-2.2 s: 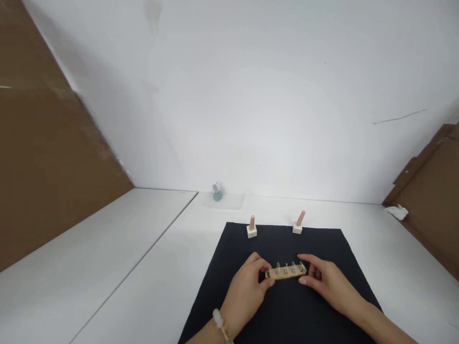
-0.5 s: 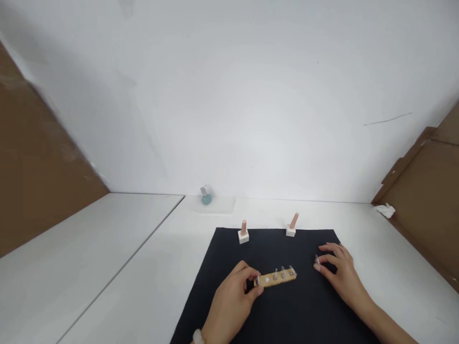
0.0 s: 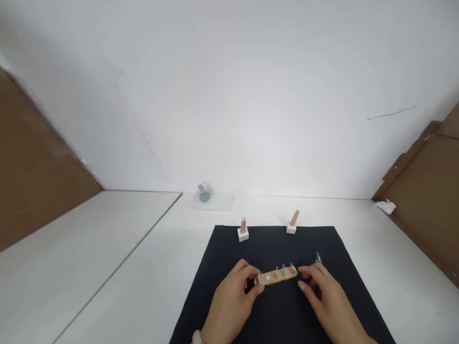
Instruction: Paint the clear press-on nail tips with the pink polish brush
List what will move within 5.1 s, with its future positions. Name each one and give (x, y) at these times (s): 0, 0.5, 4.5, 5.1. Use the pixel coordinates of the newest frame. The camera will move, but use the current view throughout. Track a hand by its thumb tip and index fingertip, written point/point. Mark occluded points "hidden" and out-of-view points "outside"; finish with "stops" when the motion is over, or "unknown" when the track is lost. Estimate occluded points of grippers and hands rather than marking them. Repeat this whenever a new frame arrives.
clear nail tip on metal stand: (293, 269) (295, 266) (320, 295) (320, 295)
clear nail tip on metal stand: (284, 270) (284, 270) (284, 270) (270, 281)
left hand: (257, 285)/(262, 283) (257, 286)/(262, 284) (260, 290)/(261, 292) (264, 296)/(261, 300)
right hand: (303, 280)/(297, 273) (295, 262)/(297, 273) (272, 301)/(267, 284) (271, 291)/(269, 282)

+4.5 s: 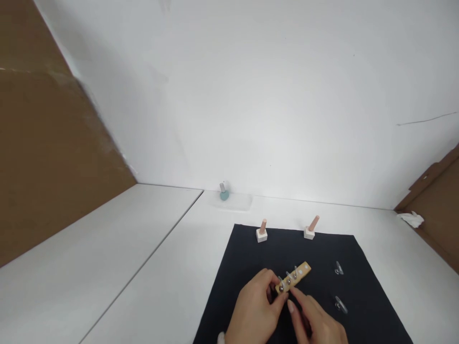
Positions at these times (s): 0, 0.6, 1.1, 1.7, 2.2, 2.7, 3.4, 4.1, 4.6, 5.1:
wooden nail display strip: (293, 278) (295, 282) (296, 282) (290, 277) (289, 279) (289, 280) (289, 283) (277, 271) stops
clear nail tip on metal stand: (288, 281) (292, 285) (290, 291) (312, 283) (306, 295) hidden hidden hidden hidden hidden
clear nail tip on metal stand: (281, 286) (281, 286) (281, 286) (281, 286) (281, 286) (281, 286) (287, 287) (306, 276) (299, 275) (280, 280)
clear nail tip on metal stand: (295, 274) (295, 274) (295, 274) (295, 274) (295, 274) (295, 274) (295, 274) (294, 280) (272, 286) (271, 286)
left hand: (279, 292)/(281, 294) (284, 298)/(281, 303) (284, 302)/(281, 305) (272, 296)/(274, 294) (266, 292)/(273, 282) (267, 294)/(273, 286) (265, 296)/(275, 288) (287, 277)/(292, 283) (264, 284)/(269, 292) (269, 289)/(273, 285)
right hand: (294, 304)/(286, 287) (293, 294)/(287, 285) (291, 290)/(289, 294) (309, 287)/(307, 294) (307, 300)/(306, 301) (290, 306)/(279, 296) (291, 293)/(281, 288) (306, 279)/(300, 280) (300, 277)/(294, 281) (289, 280)/(280, 284)

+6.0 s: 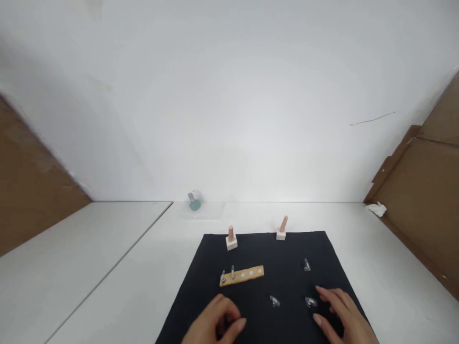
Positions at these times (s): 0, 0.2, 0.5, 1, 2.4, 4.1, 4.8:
clear nail tip on metal stand: (307, 265) (307, 265) (307, 265) (307, 265) (241, 294) (235, 302) (233, 299)
clear nail tip on metal stand: (311, 302) (308, 299) (297, 282) (291, 271) stops
clear nail tip on metal stand: (275, 301) (275, 301) (275, 297) (245, 302) (220, 298) stops
right hand: (320, 311)/(315, 287) (304, 298)/(305, 303) (293, 279)/(295, 288) (311, 268)/(313, 267) (243, 292)/(239, 295) (251, 300)/(240, 306) (298, 270)/(296, 258)

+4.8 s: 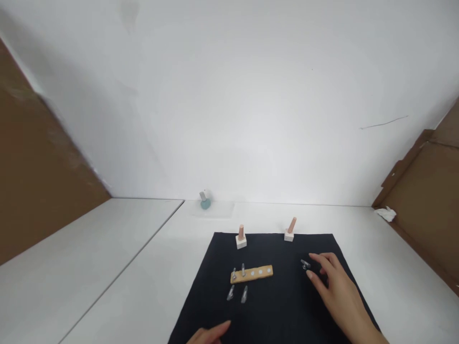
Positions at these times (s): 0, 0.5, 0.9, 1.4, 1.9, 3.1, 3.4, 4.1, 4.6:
clear nail tip on metal stand: (305, 265) (273, 295) stops
white square nail polish bottle: (241, 243) (241, 243) (240, 241) (268, 227) (277, 225) (274, 224) (273, 226) (274, 219) (276, 220)
pink polish brush cap: (241, 232) (241, 232) (242, 231) (289, 219) (299, 217) (294, 214) (298, 212) (312, 213) (302, 219)
right hand: (306, 272)/(303, 260) (280, 292)/(280, 303) (284, 291)/(284, 273) (286, 216)/(280, 220) (297, 212)/(292, 225) (293, 207)/(287, 219) (296, 204)/(291, 219) (313, 206)/(302, 213) (301, 220)/(292, 220)

